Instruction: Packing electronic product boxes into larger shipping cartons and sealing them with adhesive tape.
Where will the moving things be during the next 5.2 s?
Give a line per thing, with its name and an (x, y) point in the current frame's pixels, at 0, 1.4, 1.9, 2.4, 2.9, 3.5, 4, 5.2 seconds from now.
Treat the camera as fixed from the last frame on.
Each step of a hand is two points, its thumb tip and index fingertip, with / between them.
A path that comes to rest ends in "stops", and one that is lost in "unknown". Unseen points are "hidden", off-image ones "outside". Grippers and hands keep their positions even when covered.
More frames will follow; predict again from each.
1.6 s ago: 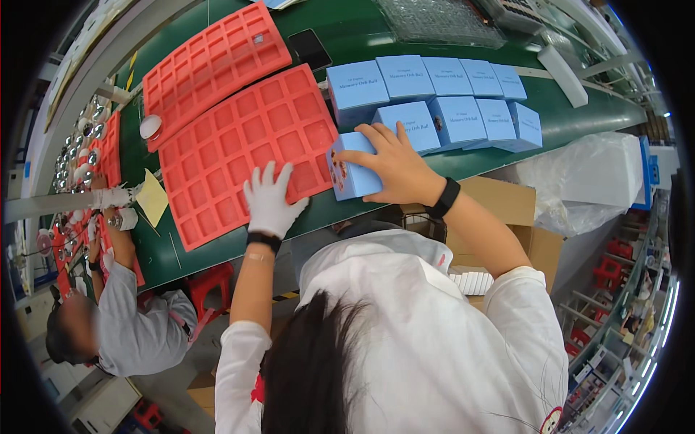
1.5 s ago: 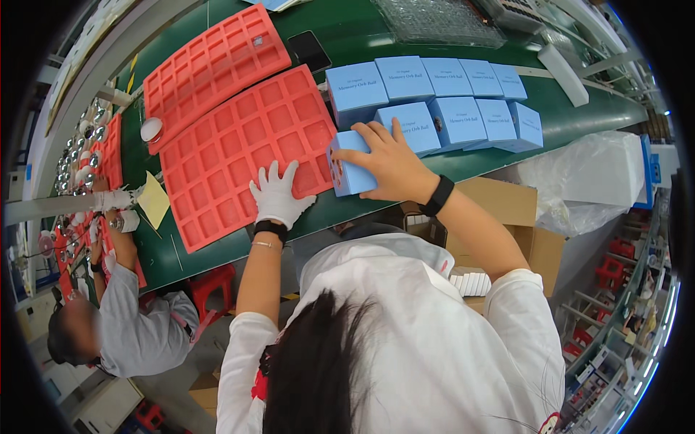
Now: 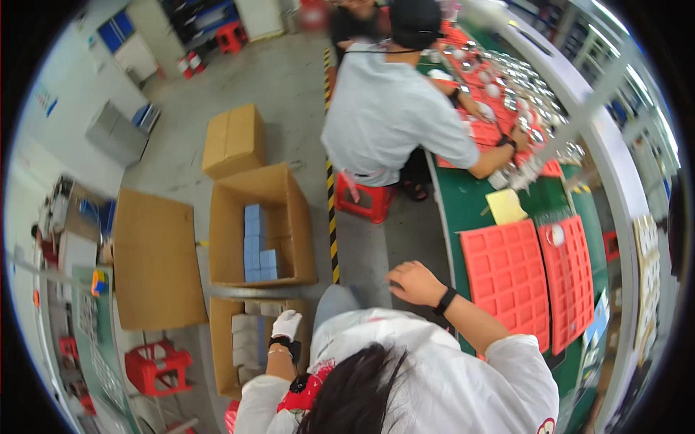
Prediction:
left hand: (299, 316)/(294, 312) (321, 184)/(319, 187) (253, 218)/(252, 222) (214, 189)/(215, 189) (231, 172)/(229, 175) (226, 173)/(226, 172) (233, 171)/(234, 171) (234, 165)/(236, 162)
right hand: (394, 291)/(391, 282) (392, 262)/(394, 266) (362, 226)/(364, 231) (280, 159)/(282, 160) (245, 136)/(245, 138) (233, 167)/(233, 164) (233, 163)/(233, 163) (233, 155)/(231, 161)

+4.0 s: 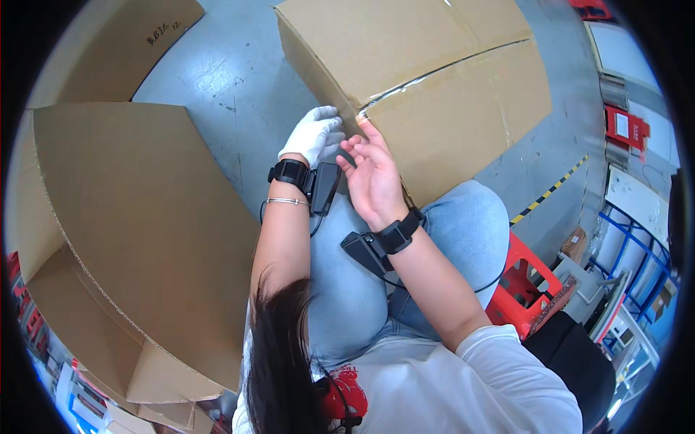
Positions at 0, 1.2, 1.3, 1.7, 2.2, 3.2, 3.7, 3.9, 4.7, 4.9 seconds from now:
left hand: (334, 116)/(338, 109) (357, 112)/(369, 116) (357, 110)/(370, 114) (358, 108)/(366, 108) (359, 109)/(374, 113) (315, 109)/(314, 118) (297, 106)/(294, 111) (256, 80)/(259, 89) (282, 106)/(279, 116) (290, 119)/(290, 135)
right hand: (356, 143)/(359, 118) (390, 146)/(366, 114) (395, 146)/(369, 114) (396, 148)/(373, 110) (392, 138)/(365, 110) (519, 177)/(512, 166) (475, 169)/(467, 168) (564, 200)/(536, 175) (462, 227)/(463, 243) (491, 124)/(494, 126)

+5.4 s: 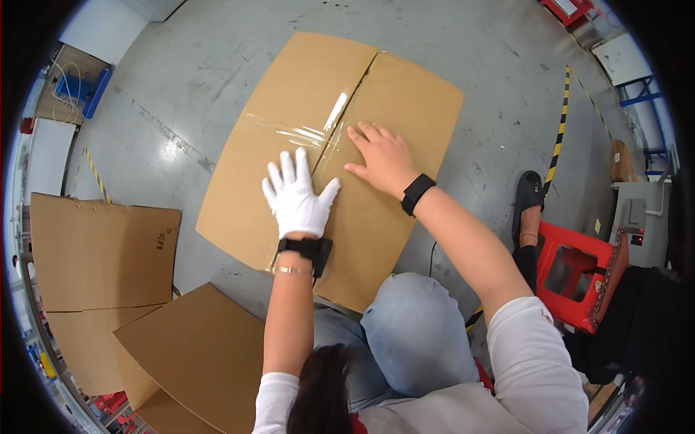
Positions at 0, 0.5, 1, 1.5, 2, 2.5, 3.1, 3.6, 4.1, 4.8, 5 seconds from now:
closed brown cardboard carton: (329, 168) (329, 168) (329, 168) (330, 163) (338, 144) (337, 142) (340, 143) (342, 143) (348, 139) (353, 141) hidden
strip of clear packing tape: (326, 146) (326, 146) (326, 146) (326, 146) (326, 146) (357, 140) (362, 134) (362, 127) (375, 103) (371, 105) (360, 101)
left hand: (325, 181)/(295, 154) (338, 167)/(311, 128) (364, 157)/(317, 105) (355, 176)/(301, 128) (378, 115)/(302, 96) (382, 113)/(306, 95) unknown
right hand: (352, 165)/(353, 132) (392, 155)/(403, 113) (387, 126)/(404, 83) (366, 75)/(372, 90) (391, 79)/(379, 79) (376, 76)/(364, 78) (381, 73)/(378, 75) (376, 66)/(376, 67) (383, 56)/(388, 57) (379, 56)/(386, 59) (363, 47)/(370, 56)

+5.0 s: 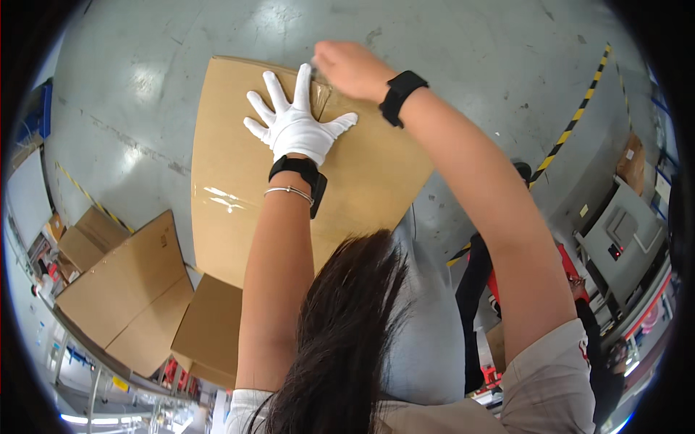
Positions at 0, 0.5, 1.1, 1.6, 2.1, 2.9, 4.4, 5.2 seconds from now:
closed brown cardboard carton: hidden hidden hidden hidden hidden (309, 196) hidden (297, 219)
strip of clear packing tape: (320, 100) (322, 78) (318, 83) (324, 84) (317, 92) (323, 100) (306, 154) (299, 163)
right hand: (312, 56)/(325, 62) (307, 57)/(324, 52) (300, 55)/(323, 50) (311, 55)/(332, 50) (305, 51)/(323, 44) (320, 44)/(341, 40) (299, 150)/(316, 136) (290, 163)/(307, 141)

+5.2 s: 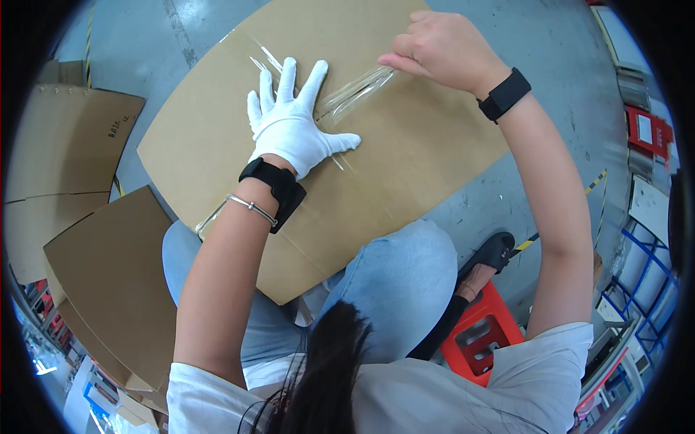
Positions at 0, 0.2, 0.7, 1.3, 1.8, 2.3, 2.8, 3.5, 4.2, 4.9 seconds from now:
closed brown cardboard carton: (324, 139) (329, 132) (323, 130) (322, 135) (318, 133) (317, 143) (316, 142) (314, 142) (311, 152) (310, 149)
strip of clear packing tape: (353, 93) (359, 84) (358, 85) (355, 87) (340, 84) (321, 129) (308, 135) (300, 141) (300, 148) (288, 155)
left hand: (349, 133)/(320, 63) (345, 144)/(317, 73) (348, 124)/(317, 71) (343, 123)/(315, 75) (302, 162)/(259, 113) (312, 164)/(271, 107) unknown
right hand: (387, 58)/(415, 54) (399, 40)/(421, 49) (399, 52)/(422, 49) (400, 54)/(434, 50) (386, 21)/(394, 38) (339, 131)/(348, 109) (337, 121)/(358, 107) (341, 110)/(346, 85) (349, 111)/(364, 99) (354, 101)/(372, 81)

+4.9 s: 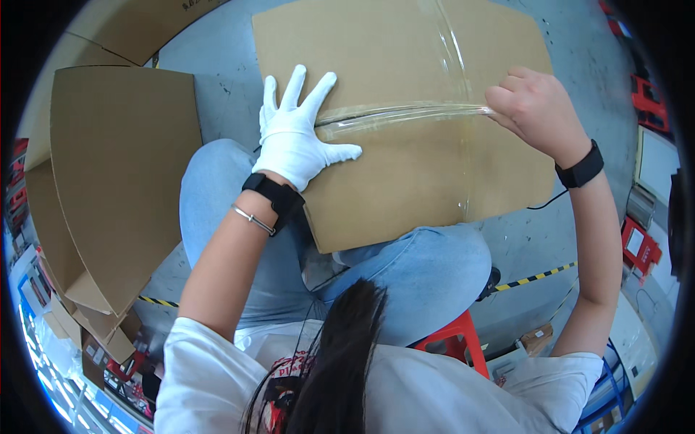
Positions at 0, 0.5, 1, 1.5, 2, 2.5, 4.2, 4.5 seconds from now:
strip of clear packing tape: (404, 114) (364, 121) (365, 132) (350, 124) (259, 96) (310, 66) hidden hidden
left hand: (343, 149)/(324, 77) (350, 147)/(288, 105) (350, 148)/(298, 105) (341, 149)/(290, 109) (279, 128)/(272, 112) (263, 125)/(277, 117) unknown
right hand: (488, 108)/(512, 105) (449, 92)/(452, 79) (407, 123)/(423, 111) (401, 113)/(425, 106) (256, 83)/(269, 68) outside unknown

